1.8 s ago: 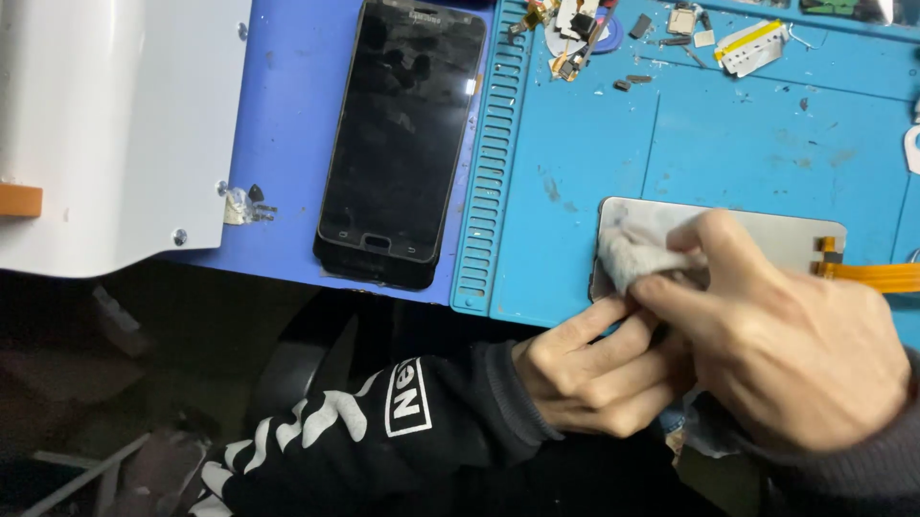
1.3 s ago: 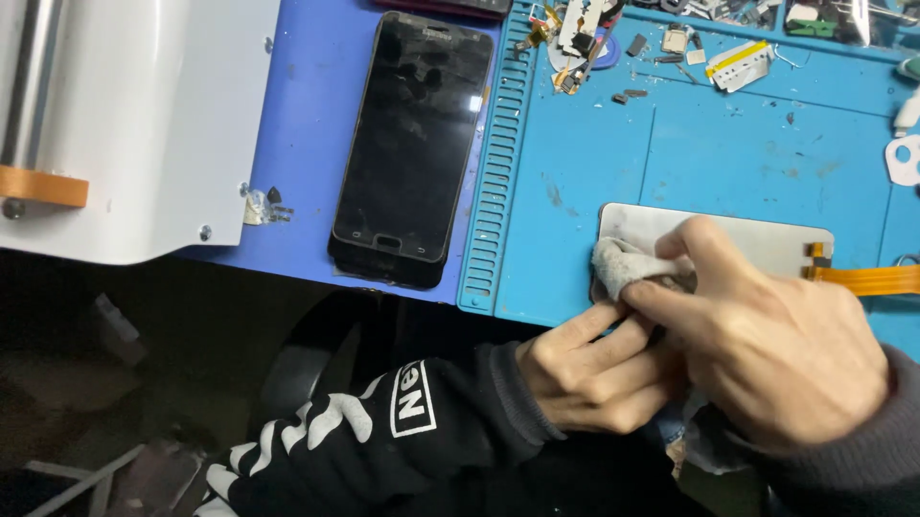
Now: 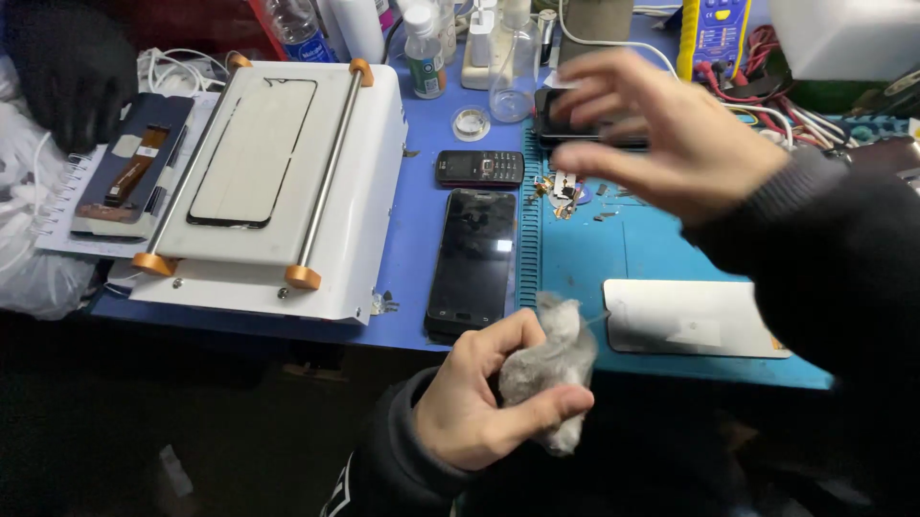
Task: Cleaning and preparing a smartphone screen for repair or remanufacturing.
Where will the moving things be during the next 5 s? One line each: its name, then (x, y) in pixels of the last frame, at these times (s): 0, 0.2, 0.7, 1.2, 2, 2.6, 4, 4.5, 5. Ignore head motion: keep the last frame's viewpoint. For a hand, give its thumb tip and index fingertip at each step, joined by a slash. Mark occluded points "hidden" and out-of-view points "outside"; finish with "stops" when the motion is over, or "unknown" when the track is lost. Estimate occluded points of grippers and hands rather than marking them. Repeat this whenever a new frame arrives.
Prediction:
grey cleaning cloth: (549, 371) (536, 399) (466, 328) (456, 297) (475, 329) (497, 328) (673, 398) (688, 413) (639, 324)
silver-backed phone display with orange ribbon cable: (690, 317) (690, 317) (690, 317) (690, 317) (690, 317) (690, 317) (690, 317) (690, 317) (653, 289)
clear spray bottle: (513, 75) (513, 75) (545, 78) (561, 418) (518, 62) (510, 77) stops
left hand: (581, 409)/(544, 389) (553, 370)/(541, 350) (459, 316)/(484, 291) (416, 296)/(470, 262) (436, 296)/(484, 279) (469, 298)/(510, 288) (650, 375)/(636, 386) (676, 450)/(671, 427) (616, 371)/(632, 349)
right hand: (570, 176)/(571, 89) (511, 20)/outside outside/(582, 10) (573, 404)/(532, 320) (560, 37)/(564, 50) (508, 25)/outside (702, 402)/(674, 404) (687, 433)/(684, 401) (679, 355)/(646, 326)

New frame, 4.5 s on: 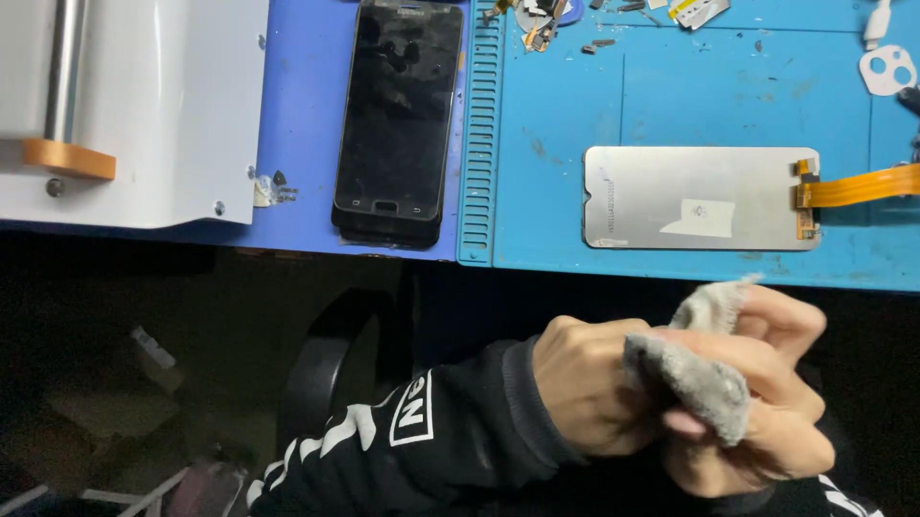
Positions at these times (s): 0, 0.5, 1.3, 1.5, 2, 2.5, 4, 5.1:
grey cleaning cloth: (697, 366) (641, 230) (622, 209) (622, 206) (623, 199) (616, 213) (617, 212) (639, 262)
silver-backed phone display with orange ribbon cable: (701, 198) (672, 179) (685, 177) (702, 156) (744, 164) (697, 182) (683, 194) (677, 201)
left hand: (669, 404)/(668, 375) (601, 301)/(627, 271) (605, 292)/(633, 266) (613, 288)/(641, 256) (624, 302)/(651, 263) (603, 301)/(632, 269) (597, 298)/(627, 272) (592, 313)/(607, 309)
right hand: (699, 411)/(698, 356) (693, 275)/(652, 234) (672, 262)/(626, 229) (662, 239)/(622, 203) (652, 260)/(620, 211) (658, 247)/(617, 222) (675, 263)/(631, 236) (702, 305)/(641, 268)

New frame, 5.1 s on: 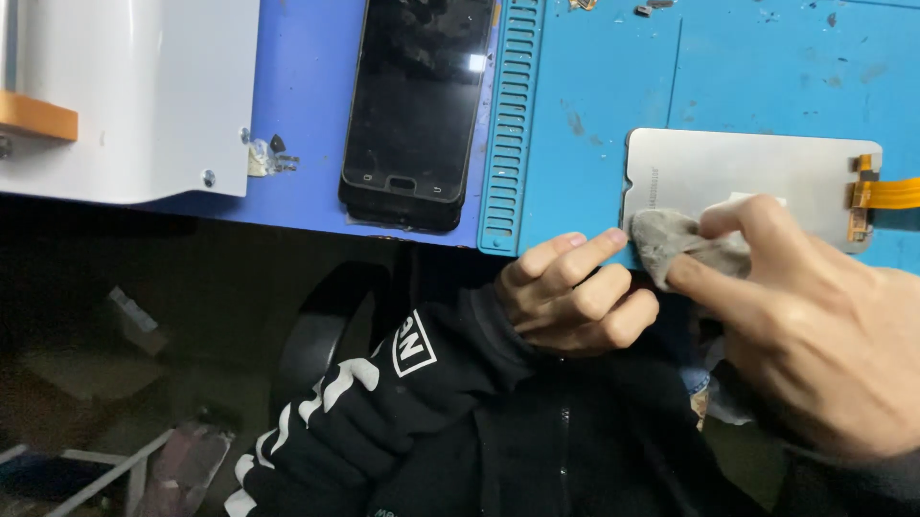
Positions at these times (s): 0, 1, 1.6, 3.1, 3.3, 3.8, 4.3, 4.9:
grey cleaning cloth: (676, 244) (668, 245) (667, 243) (695, 249) (673, 249) stops
silver-backed phone display with orange ribbon cable: (750, 184) (739, 177) (740, 176) (736, 173) (736, 170) (731, 168) (736, 171) (744, 167)
left hand: (623, 299)/(642, 296) (637, 272)/(626, 209) (633, 261)/(619, 206) (631, 251)/(624, 203) (629, 250)/(620, 201) (634, 267)/(619, 205) (632, 252)/(624, 207) (629, 257)/(626, 205)
right hand: (741, 295)/(678, 250) (750, 313)/(692, 257) (734, 310)/(679, 254) (755, 311)/(683, 256) (742, 315)/(670, 255) (776, 305)/(694, 249) (736, 299)/(670, 248) (751, 314)/(673, 258)

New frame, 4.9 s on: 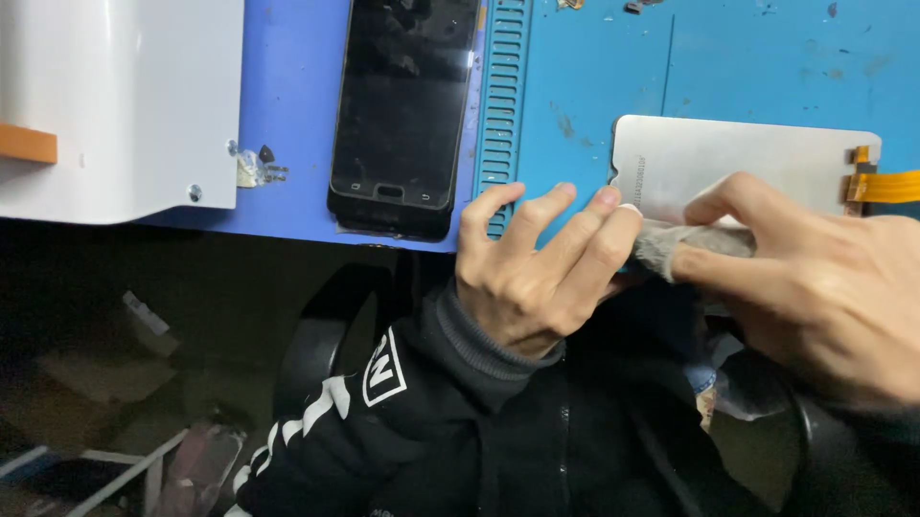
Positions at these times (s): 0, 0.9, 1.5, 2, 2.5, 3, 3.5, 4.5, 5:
grey cleaning cloth: (676, 246) (701, 235) (662, 198) (670, 217) (668, 229) (654, 209) (659, 194) (680, 176) (647, 209)
left hand: (629, 259)/(626, 206) (641, 271)/(616, 223) (636, 257)/(615, 222) (610, 248)/(617, 223) (613, 248)/(606, 231) (613, 254)/(608, 233) (607, 240)/(603, 242) (607, 256)/(608, 246) (622, 271)/(605, 241)
right hand: (757, 315)/(676, 258) (749, 295)/(694, 251) (721, 282)/(676, 235) (723, 280)/(662, 223) (723, 291)/(654, 218) (710, 255)/(655, 204) (722, 274)/(669, 227) (730, 255)/(677, 207) (723, 256)/(666, 204)

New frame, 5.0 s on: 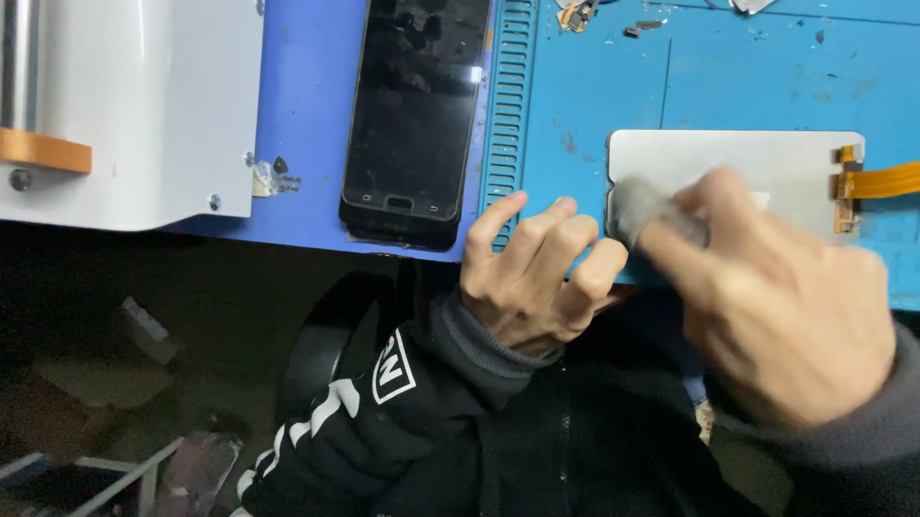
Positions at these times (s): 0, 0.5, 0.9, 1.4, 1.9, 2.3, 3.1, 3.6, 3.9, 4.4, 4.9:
grey cleaning cloth: (650, 214) (649, 235) (707, 257) (666, 255) (674, 254) (664, 246) (651, 250) (648, 256) (643, 258) (663, 263) (676, 255)
silver-backed phone display with orange ribbon cable: (739, 169) (739, 181) (737, 181) (729, 182) (730, 180) (731, 181) (737, 182) (739, 184) (735, 182) (741, 186) (749, 187)
left hand: (625, 272)/(610, 243) (631, 281)/(598, 246) (595, 245)/(595, 241) (591, 251)/(593, 248) (592, 252)/(594, 247) (595, 250)/(597, 248) (596, 252)/(597, 250) (594, 254)/(595, 255) (591, 255)/(594, 255) (602, 263)/(598, 254) (593, 247)/(598, 254)
right hand: (722, 259)/(667, 210) (709, 285)/(656, 248) (723, 323)/(682, 276) (723, 316)/(675, 272) (738, 318)/(685, 262) (726, 323)/(676, 264) (722, 308)/(680, 262) (713, 311)/(679, 272) (710, 316)/(669, 271) (721, 315)/(686, 272) (717, 304)/(688, 264)

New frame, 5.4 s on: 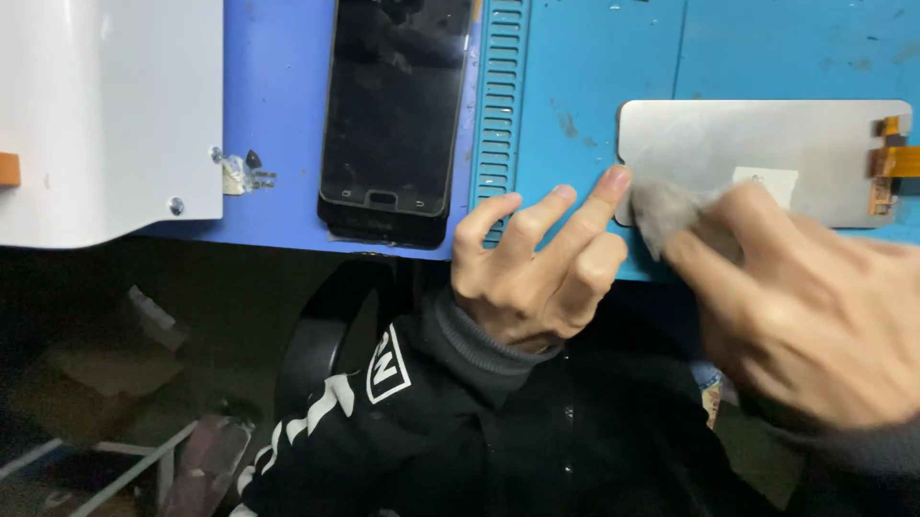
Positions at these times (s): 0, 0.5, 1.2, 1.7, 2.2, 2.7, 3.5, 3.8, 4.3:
grey cleaning cloth: (673, 215) (683, 232) (701, 240) (684, 223) (668, 214) (677, 276) (762, 140) (824, 134) (683, 134)
silver-backed phone display with orange ribbon cable: (762, 162) (763, 168) (765, 170) (769, 170) (774, 166) (778, 174) (711, 164) (745, 165) (785, 132)
left hand: (593, 239)/(596, 244) (597, 241)/(600, 248) (595, 238)/(598, 246) (597, 239)/(599, 247) (609, 247)/(602, 253) (612, 243)/(629, 228) (604, 226)/(632, 194) (606, 226)/(636, 193) (612, 229)/(637, 197)
right hand: (715, 282)/(665, 229) (708, 282)/(680, 244) (717, 276)/(696, 246) (702, 254)/(688, 234) (698, 248)/(683, 227) (720, 312)/(711, 290) (755, 205)/(735, 186) (823, 162)/(806, 161) (731, 182)/(704, 136)

